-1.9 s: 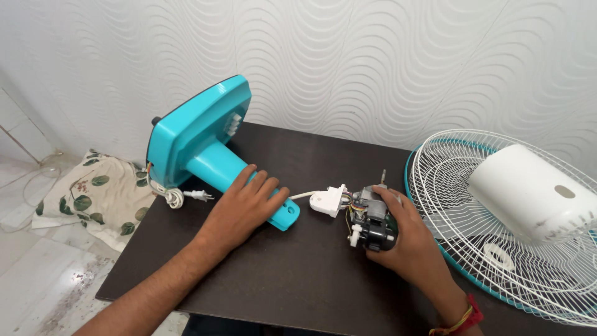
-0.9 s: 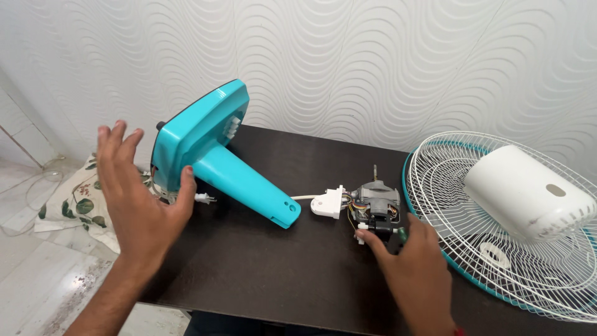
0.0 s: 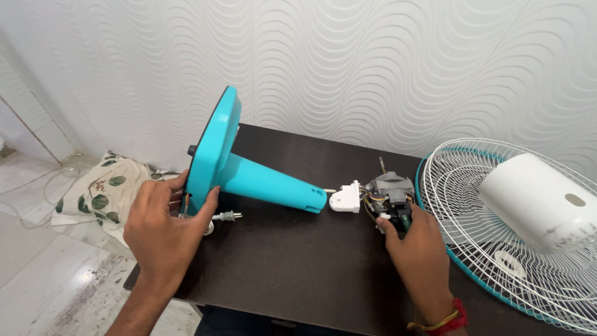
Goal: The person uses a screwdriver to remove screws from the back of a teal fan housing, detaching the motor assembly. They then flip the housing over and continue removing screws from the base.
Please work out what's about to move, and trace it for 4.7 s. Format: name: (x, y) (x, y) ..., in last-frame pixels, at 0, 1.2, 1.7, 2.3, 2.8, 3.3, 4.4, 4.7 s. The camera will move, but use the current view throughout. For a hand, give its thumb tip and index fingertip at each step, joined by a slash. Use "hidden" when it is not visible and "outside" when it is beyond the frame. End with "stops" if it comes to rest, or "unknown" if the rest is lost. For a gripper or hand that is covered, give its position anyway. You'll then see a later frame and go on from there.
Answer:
teal fan base with black underside: (231, 166) (237, 189) (239, 196) (232, 196) (246, 205) (261, 215) (263, 222) (265, 224)
metal fan motor with white bracket: (389, 198) (383, 196) (383, 196) (389, 192) (385, 180) (387, 181) (387, 181) (388, 175)
green screwdriver: (406, 222) (396, 228) (260, 274) (401, 214) (398, 199) (345, 289) (405, 209) (396, 183)
coiled white power cord: (211, 223) (211, 223) (211, 223) (211, 223) (265, 284) (361, 253) stops
left hand: (214, 191)/(186, 181) (162, 151)/(163, 151) (189, 131)/(210, 148) (166, 132)/(169, 176) (175, 150)/(191, 183) (194, 171)/(205, 196) (194, 181)/(202, 193) (193, 185)/(201, 202)
right hand: (380, 219)/(411, 205) (369, 216)/(393, 206) (217, 275)/(242, 262) (377, 211)/(408, 185) (375, 200)/(406, 175) (322, 280)/(329, 264) (384, 207)/(387, 196) (370, 191)/(405, 194)

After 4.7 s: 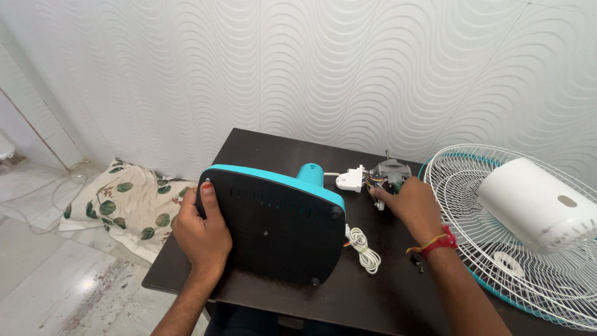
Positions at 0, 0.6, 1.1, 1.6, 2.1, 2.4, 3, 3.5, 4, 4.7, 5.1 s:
teal fan base with black underside: (274, 223) (297, 256) (303, 262) (313, 264) (318, 260) (322, 261) (353, 255) (316, 217) (310, 229) (341, 227) (337, 229)
metal fan motor with white bracket: (390, 177) (373, 168) (369, 167) (315, 156) (272, 150) (270, 145) stops
green screwdriver: (397, 186) (389, 161) (386, 162) (334, 150) (291, 146) (308, 142) (361, 191) (427, 250) (421, 257) (409, 299) (397, 281)
left hand: (208, 185)/(214, 202) (234, 204)/(240, 213) (237, 213)/(244, 225) (240, 224)/(245, 229) (244, 260)/(242, 257) (253, 262)/(249, 255) (282, 249)/(286, 255) (218, 204)/(252, 204) (218, 231)/(247, 217) (276, 224)/(282, 209) (294, 228)/(286, 213)
right hand: (373, 193)/(406, 196) (389, 177)/(379, 152) (384, 173)/(374, 150) (336, 160)/(316, 136) (291, 156)/(275, 129) (299, 153)/(294, 126) (433, 234)/(420, 252) (417, 235)/(395, 221) (408, 239)/(389, 225) (427, 246)/(405, 254) (429, 249)/(400, 260)

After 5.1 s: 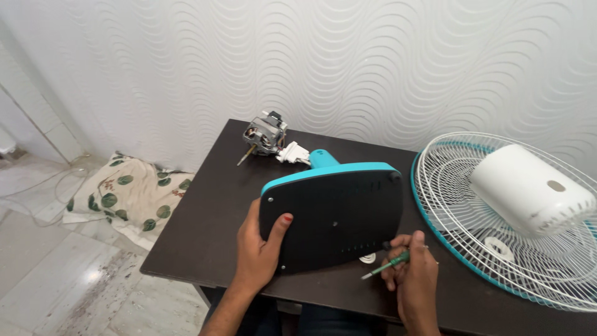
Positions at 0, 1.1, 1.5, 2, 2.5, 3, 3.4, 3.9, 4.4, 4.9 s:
teal fan base with black underside: (331, 216) (328, 212) (326, 211) (327, 216) (322, 221) (319, 221) (328, 216) stops
green screwdriver: (390, 264) (359, 275) (353, 264) (355, 262) (320, 223) (326, 222) (306, 233) (303, 232) stops
left hand: (288, 214)/(281, 200) (282, 213)/(277, 193) (273, 210)/(281, 200) (267, 207)/(276, 193) (283, 194)/(311, 162) (260, 208)/(291, 163) (271, 202)/(288, 168) (273, 201)/(288, 169) (275, 199)/(288, 170) (281, 206)/(297, 183)
right hand: (421, 233)/(393, 244) (364, 273)/(351, 269) (359, 272)/(350, 255) (359, 271)/(352, 251) (329, 237)/(323, 210) (319, 225)/(327, 205) (301, 239)/(308, 217) (295, 235)/(300, 214) (294, 237)/(300, 216) (289, 234)/(293, 215)

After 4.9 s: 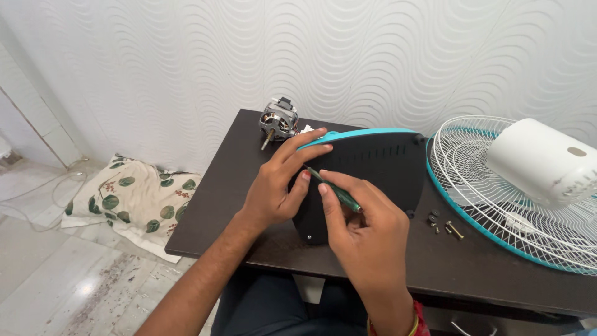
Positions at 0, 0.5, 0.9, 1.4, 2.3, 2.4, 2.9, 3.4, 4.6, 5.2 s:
green screwdriver: (335, 190) (327, 187) (330, 188) (329, 186) (325, 184) (330, 180) (327, 182) (326, 181) (324, 185) (315, 183)
left hand: (310, 170)/(327, 146) (305, 167)/(320, 157) (306, 165)/(316, 161) (304, 166)/(315, 161) (303, 164)/(315, 159) (305, 164)/(315, 157) (304, 163)/(315, 158) (302, 163)/(313, 157) (306, 168)/(296, 137) (303, 169)/(293, 143)
right hand: (323, 191)/(327, 172) (317, 187)/(326, 179) (317, 189)/(339, 191) (314, 188)/(334, 175) (318, 188)/(326, 169) (325, 185)/(342, 163) (327, 192)/(350, 184) (331, 193)/(347, 202) (329, 200)/(348, 195) (319, 204)/(328, 200)

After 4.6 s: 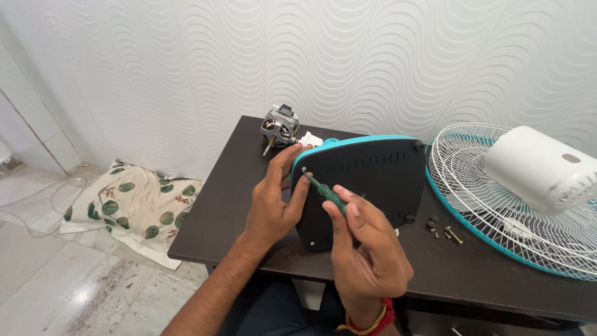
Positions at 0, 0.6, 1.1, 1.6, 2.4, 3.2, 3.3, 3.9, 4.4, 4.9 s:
left hand: (308, 176)/(299, 145) (305, 176)/(296, 151) (303, 176)/(298, 157) (304, 175)/(304, 166) (304, 178)/(301, 165) (303, 175)/(301, 164) (303, 174)/(303, 165) (297, 173)/(296, 164) stops
right hand: (332, 207)/(350, 202) (321, 211)/(331, 208) (317, 214)/(328, 211) (307, 220)/(325, 216) (318, 213)/(327, 209) (316, 213)/(343, 210) (322, 209)/(347, 204) (324, 203)/(333, 193) (313, 211)/(333, 209) (324, 205)/(328, 199)

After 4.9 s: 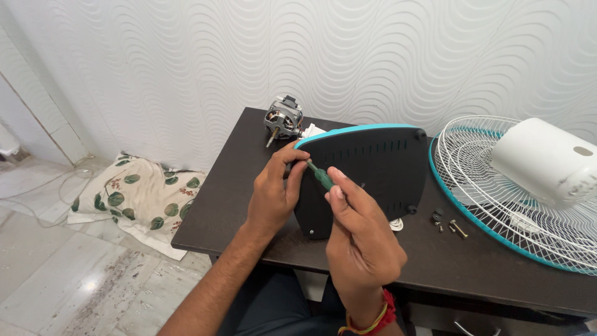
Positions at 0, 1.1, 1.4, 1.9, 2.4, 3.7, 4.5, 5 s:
green screwdriver: (323, 177) (326, 183) (323, 187) (325, 187) (324, 182) (329, 182) (335, 178) (333, 178)
right hand: (330, 194)/(334, 188) (328, 204)/(337, 202) (317, 209)/(331, 208) (322, 206)/(342, 200) (331, 201)/(337, 194) (334, 200)/(347, 196) (344, 195)/(360, 183) (340, 195)/(353, 186)

